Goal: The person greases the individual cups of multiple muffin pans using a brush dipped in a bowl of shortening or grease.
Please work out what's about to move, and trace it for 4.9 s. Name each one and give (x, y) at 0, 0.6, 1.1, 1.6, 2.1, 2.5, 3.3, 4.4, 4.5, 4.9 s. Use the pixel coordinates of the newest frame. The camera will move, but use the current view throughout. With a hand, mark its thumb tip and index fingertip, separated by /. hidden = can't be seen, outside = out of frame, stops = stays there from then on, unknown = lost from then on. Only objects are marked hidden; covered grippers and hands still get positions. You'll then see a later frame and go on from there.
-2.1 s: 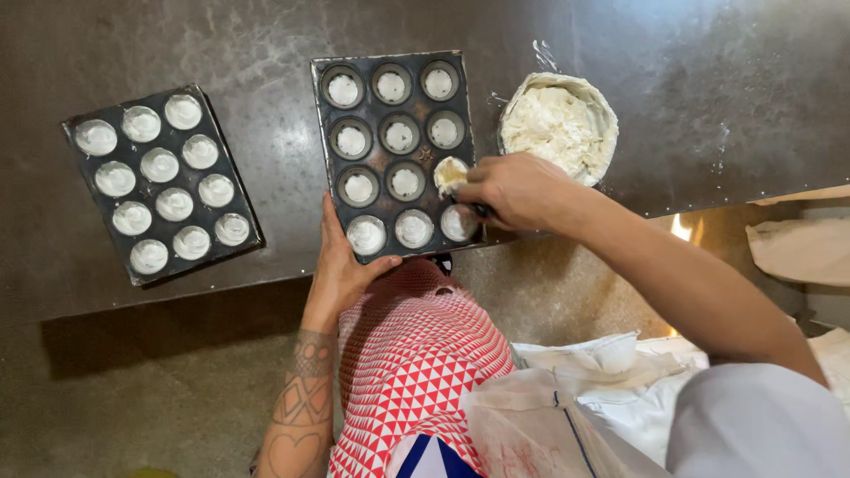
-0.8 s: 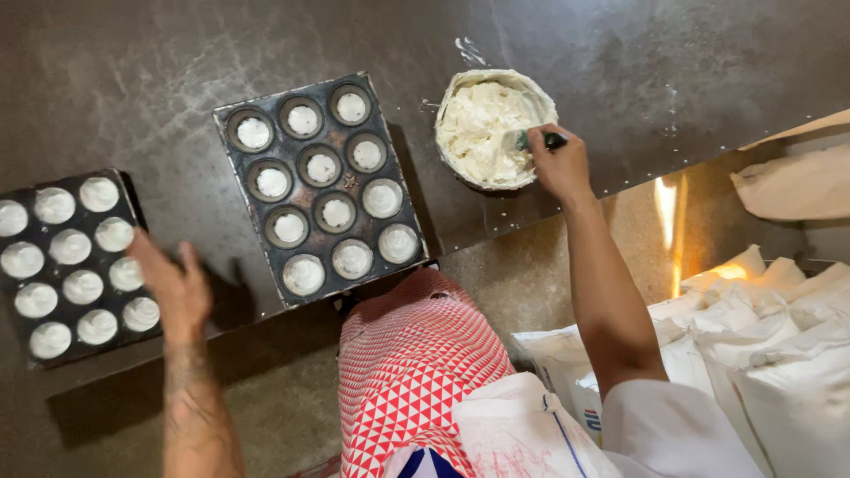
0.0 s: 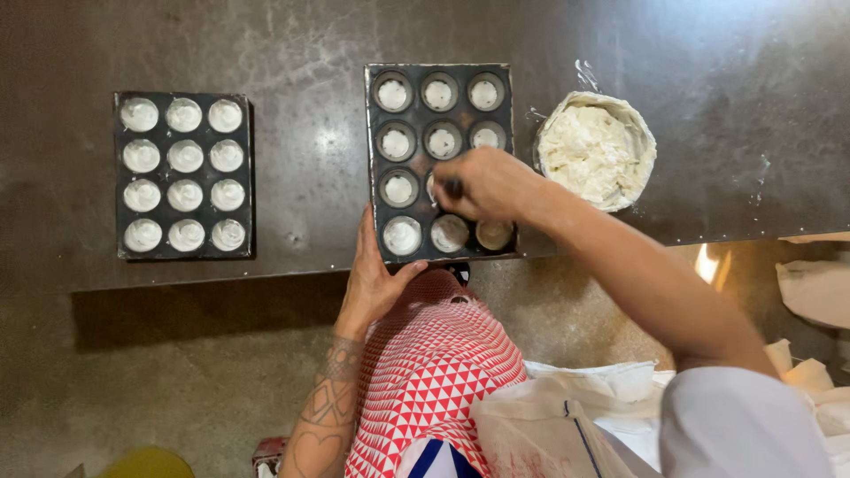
green and black handled brush: (448, 187) (616, 191) (639, 175) (449, 207) (423, 159) (599, 191) (530, 157) (668, 169) (646, 169) (603, 158)
dark twelve-cup muffin pan: (185, 175) (177, 178) (182, 198) stops
left hand: (426, 263)/(367, 203) (201, 244)/(196, 253) (206, 276)/(221, 275) (432, 263)/(361, 200) (430, 257)/(365, 196) (433, 257)/(362, 192) (426, 263)/(355, 188) (418, 265)/(346, 191) (418, 264)/(346, 189) (427, 264)/(357, 188)
right hand: (444, 202)/(448, 196) (650, 189)/(614, 177) (651, 163)/(642, 177) (495, 232)/(452, 219) (429, 132)/(419, 154) (634, 184)/(606, 179) (558, 183)/(539, 159) (675, 160)/(663, 167) (655, 156)/(646, 167) (623, 159)/(618, 151)

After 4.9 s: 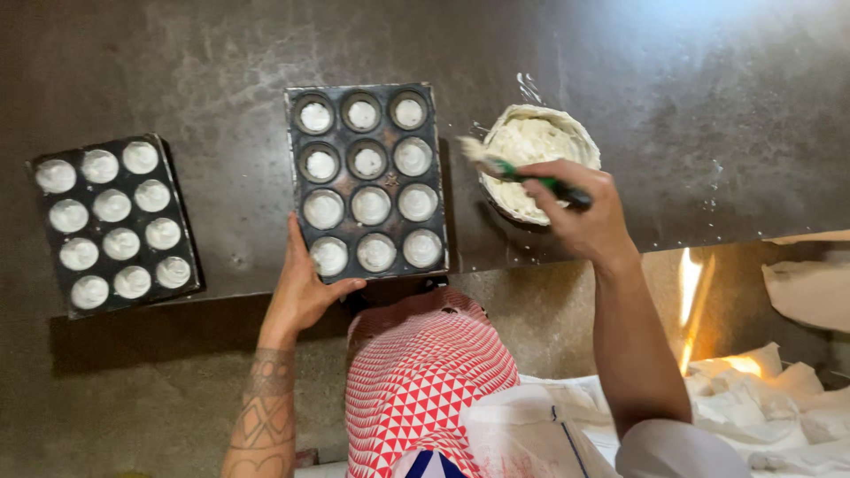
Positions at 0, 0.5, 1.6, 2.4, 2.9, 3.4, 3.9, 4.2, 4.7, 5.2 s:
green and black handled brush: (519, 174) (366, 158) (558, 182) (321, 152) (444, 164) (456, 124) (467, 114) (445, 142) (431, 142) (423, 92)
right hand: (537, 175)/(534, 167) (363, 172)/(371, 161) (564, 170)/(564, 177) (316, 167)/(320, 159) (481, 176)/(460, 167) (480, 119)/(468, 121) (493, 132)/(486, 105) (475, 173)/(446, 158) (451, 185)/(455, 168) (414, 89)/(424, 87)

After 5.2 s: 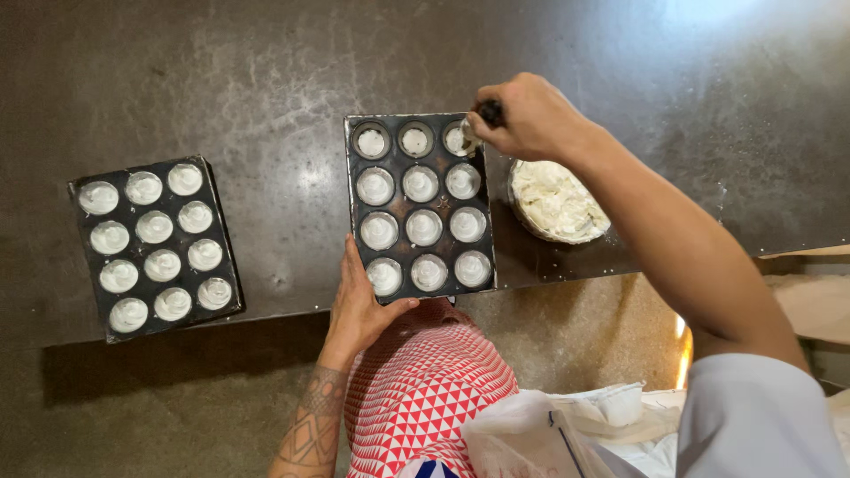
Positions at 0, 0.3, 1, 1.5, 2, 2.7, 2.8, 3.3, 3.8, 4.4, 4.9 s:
green and black handled brush: (481, 122) (483, 114) (665, 199) (594, 176) (467, 137) (638, 184) (618, 191) (505, 167) (430, 110) (637, 171) (628, 185)
right hand: (473, 120)/(481, 117) (491, 92)/(486, 110) (692, 188)/(674, 188) (603, 193)/(600, 175) (466, 140)/(469, 136) (653, 175)/(638, 173) (631, 175)/(626, 183) (533, 198)/(514, 171) (419, 98)/(427, 109) (651, 158)/(633, 159) (630, 181)/(623, 184)

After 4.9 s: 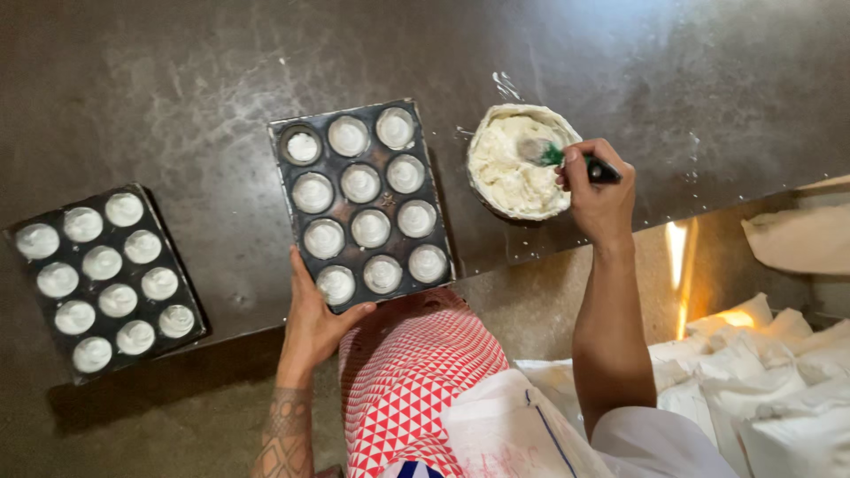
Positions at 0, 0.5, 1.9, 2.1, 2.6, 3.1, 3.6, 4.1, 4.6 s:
green and black handled brush: (563, 158) (324, 159) (488, 226) (518, 214) (557, 218) (553, 224) (550, 241) (584, 238) (650, 170)
dark twelve-cup muffin pan with rusty patches: (364, 206) (364, 206) (382, 211) (364, 215) (93, 296) (92, 302) (103, 271) stops
left hand: (374, 308)/(286, 247) (380, 308)/(294, 247) (331, 288)/(323, 267) (313, 303)/(307, 278) (200, 309)/(178, 311) (195, 320)/(182, 327) (169, 332)/(139, 340) (220, 359)/(184, 364) (397, 307)/(308, 247)
right hand: (564, 154)/(559, 157) (344, 182)/(326, 167) (533, 224)/(498, 218) (578, 221)/(538, 212) (603, 219)/(566, 217) (594, 226)/(560, 221) (593, 239)/(557, 232) (599, 231)/(585, 229) (652, 160)/(650, 164)

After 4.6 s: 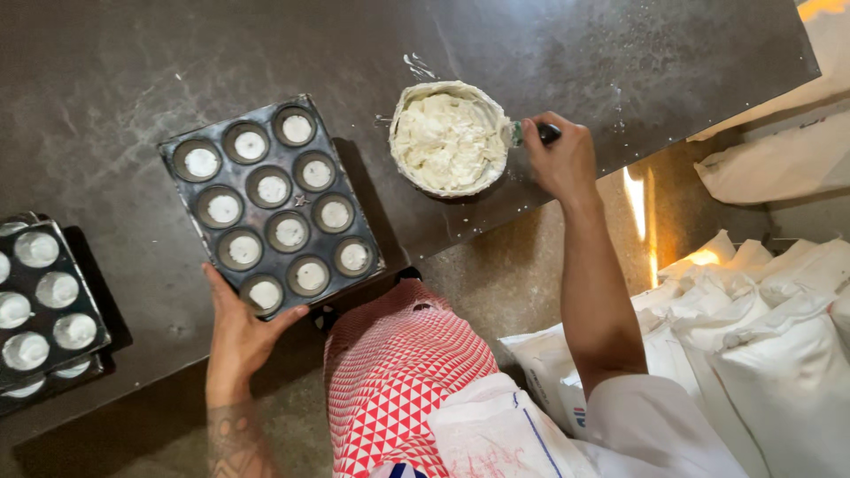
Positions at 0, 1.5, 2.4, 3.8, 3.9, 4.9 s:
green and black handled brush: (529, 133) (355, 221) (496, 143) (371, 247) (461, 195) (284, 292)
right hand: (526, 123)/(529, 127) (344, 216)/(356, 227) (499, 129)/(502, 135) (413, 227)/(383, 233) (490, 186)/(468, 183) (330, 301)/(288, 299)

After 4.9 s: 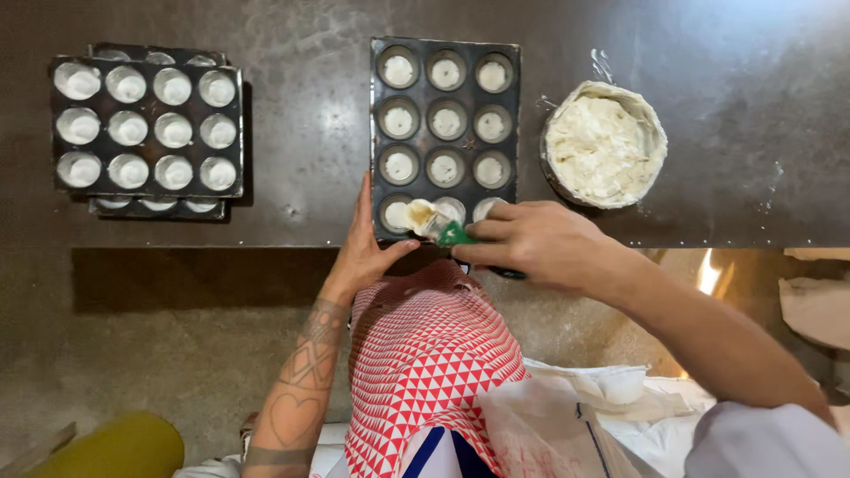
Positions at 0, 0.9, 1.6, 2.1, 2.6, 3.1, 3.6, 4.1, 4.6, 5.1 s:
green and black handled brush: (456, 235) (607, 200) (649, 194) (493, 175) (532, 184) (656, 177) (528, 193) (462, 151) (605, 177) (652, 175)
right hand: (493, 261)/(457, 243) (637, 202)/(612, 190) (645, 195)/(642, 187) (492, 182)/(495, 179) (585, 183)/(543, 176) (670, 163)/(661, 173) (556, 217)/(542, 194) (449, 147)/(453, 162) (635, 174)/(608, 168) (657, 161)/(648, 169)

